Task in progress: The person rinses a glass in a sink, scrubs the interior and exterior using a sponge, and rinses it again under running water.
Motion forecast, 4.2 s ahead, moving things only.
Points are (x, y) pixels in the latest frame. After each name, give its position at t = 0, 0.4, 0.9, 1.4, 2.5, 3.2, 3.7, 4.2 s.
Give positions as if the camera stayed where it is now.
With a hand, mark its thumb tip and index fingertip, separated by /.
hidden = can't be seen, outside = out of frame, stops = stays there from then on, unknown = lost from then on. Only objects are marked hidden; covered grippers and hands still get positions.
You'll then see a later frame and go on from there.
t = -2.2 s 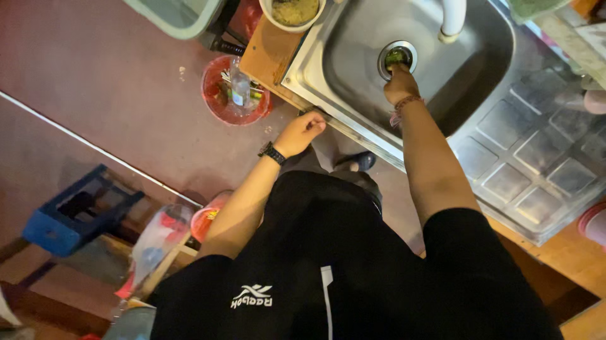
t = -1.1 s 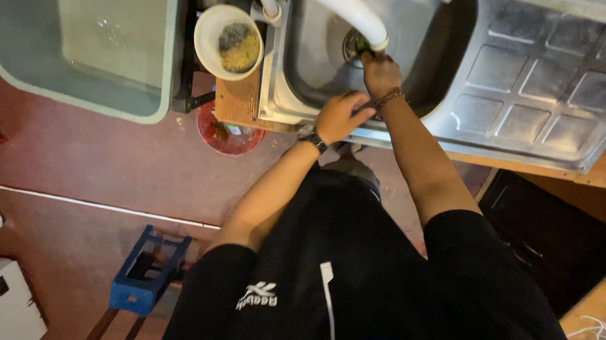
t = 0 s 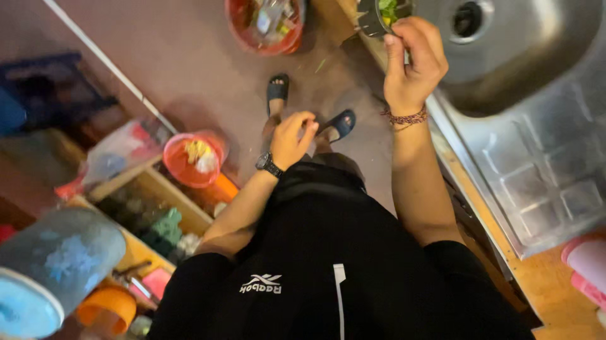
metal sink strainer basket: (383, 14) (315, 90) (314, 60) (282, 67) (454, 32) (516, 43) stops
clear stemmed glass: hidden hidden hidden hidden hidden hidden outside (547, 154)
left hand: (316, 126)/(313, 118) (289, 192)/(284, 185) (228, 212)/(225, 208) (211, 197)/(209, 192) (291, 71)/(288, 66) outside outside (519, 201)/outside
right hand: (393, 35)/(397, 29) (343, 90)/(344, 82) (325, 55)/(325, 49) (295, 64)/(294, 65) (441, 48)/(445, 42) unknown

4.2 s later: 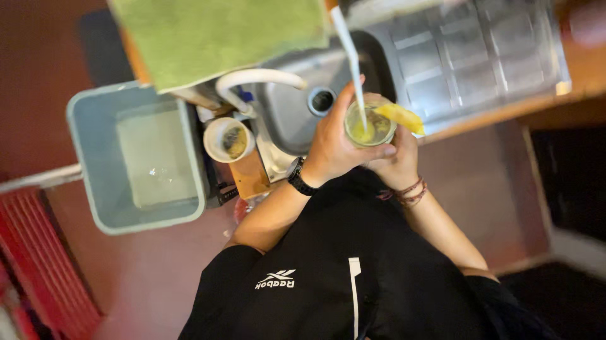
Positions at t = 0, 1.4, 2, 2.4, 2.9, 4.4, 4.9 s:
clear stemmed glass: (369, 123) outside outside (470, 281) (393, 251) (366, 201) (363, 195)
white bendy straw: (353, 66) outside (500, 310) (459, 244) (386, 278) hidden hidden
yellow fruit wedge: (401, 116) outside outside outside hidden hidden hidden
left hand: (395, 152)/(361, 78) outside outside/(510, 328) (487, 308)/(471, 258) (398, 291)/(396, 283) (245, 294)/(237, 297) (319, 201)/(300, 188)
right hand: (353, 152)/(380, 104) outside outside (458, 301)/(488, 267) (379, 272)/(397, 233) (359, 221)/(374, 185) (357, 215)/(370, 178)

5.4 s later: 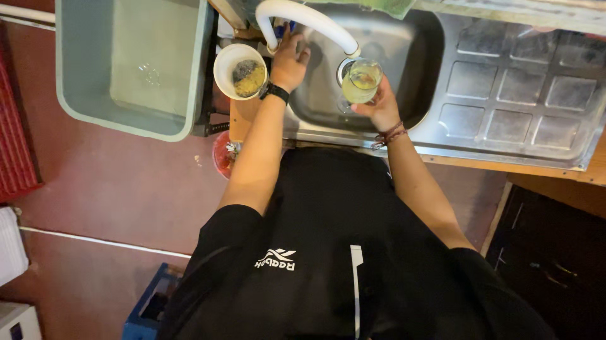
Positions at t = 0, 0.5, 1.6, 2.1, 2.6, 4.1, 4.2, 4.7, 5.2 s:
clear stemmed glass: (360, 83) (355, 84) (361, 96) (361, 103) (361, 101) (358, 93) (357, 93) (357, 91) (355, 87)
left hand: (306, 50)/(301, 36) (343, 89)/(341, 51) (374, 89)/(357, 53) (352, 87)/(358, 71) (348, 82)/(349, 78) (301, 40)/(289, 18) (302, 39)/(290, 19) (299, 37)/(288, 18) (324, 55)/(320, 46)
right hand: (351, 108)/(367, 68) (355, 110)/(364, 71) (384, 84)/(358, 96) (384, 87)/(358, 98) (384, 82)/(355, 99) (374, 80)/(363, 78) (373, 81)/(362, 77) (374, 78)/(362, 76) (371, 75)/(354, 78)

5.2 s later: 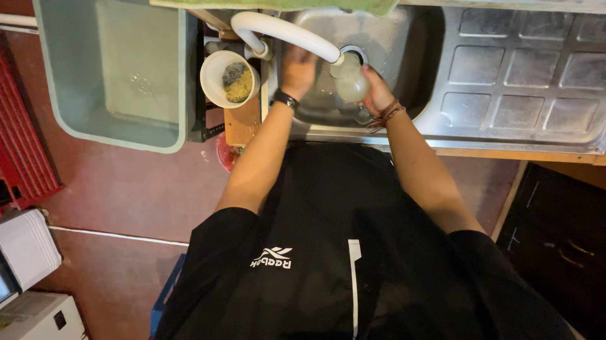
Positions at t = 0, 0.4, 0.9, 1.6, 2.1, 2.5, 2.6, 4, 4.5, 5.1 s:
clear stemmed glass: (350, 80) (345, 90) (356, 85) (353, 92) (354, 91) (356, 93) (354, 95) (336, 88) (325, 86) (335, 80)
left hand: (315, 49)/(310, 40) (334, 76)/(335, 72) (352, 84)/(350, 77) (357, 75)/(358, 72) (356, 81)/(354, 81) (361, 84)/(356, 83) (361, 87)/(357, 84) (325, 63)/(326, 65) (320, 63)/(314, 60) (333, 66)/(321, 71)
right hand: (366, 67)/(348, 71) (345, 97)/(358, 82) (341, 102)/(361, 64) (364, 66)/(345, 68) (366, 69)/(342, 83) (369, 65)/(343, 74) (369, 63)/(344, 73) (331, 104)/(345, 70) (324, 81)/(325, 82) (337, 72)/(338, 72)

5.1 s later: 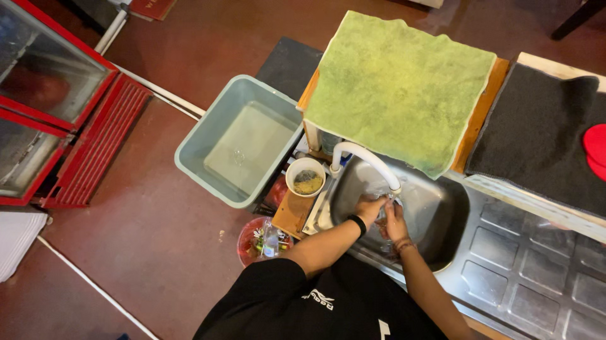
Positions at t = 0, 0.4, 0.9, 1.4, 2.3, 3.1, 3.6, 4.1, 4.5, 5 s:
clear stemmed glass: (384, 208) (392, 214) (395, 219) (394, 219) (374, 198) (379, 205) (384, 204) (377, 185) (385, 195) (404, 208)
left hand: (388, 197)/(375, 198) (401, 217)/(392, 200) (400, 224)/(392, 228) (400, 214)/(396, 208) (360, 205)/(361, 207) (364, 202)/(364, 206) (360, 191)/(362, 199) (369, 166)/(365, 171) (387, 179)/(386, 177) (408, 204)/(402, 202)
right hand: (390, 202)/(388, 203) (405, 207)/(383, 214) (405, 213)/(402, 204) (413, 209)/(384, 214) (386, 181)/(389, 178) (404, 185)/(398, 188) (414, 192)/(407, 195) (391, 204)/(392, 199) (382, 206)/(398, 190) (387, 216)/(408, 197)

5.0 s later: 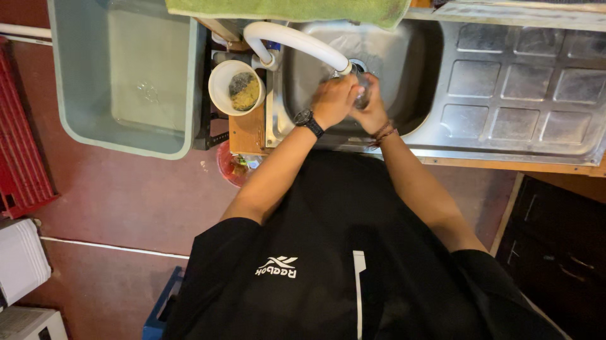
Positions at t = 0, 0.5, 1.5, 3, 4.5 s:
clear stemmed glass: (360, 93) (356, 103) (351, 109) (348, 103) (349, 101)
left hand: (362, 87)/(355, 87) (363, 87)/(357, 89) (353, 99)/(344, 102) (336, 86)/(342, 92) (342, 77)/(343, 86)
right hand: (343, 109)/(361, 75) (370, 86)/(355, 85) (352, 106)/(347, 89) (347, 118)/(353, 87) (353, 99)/(354, 95)

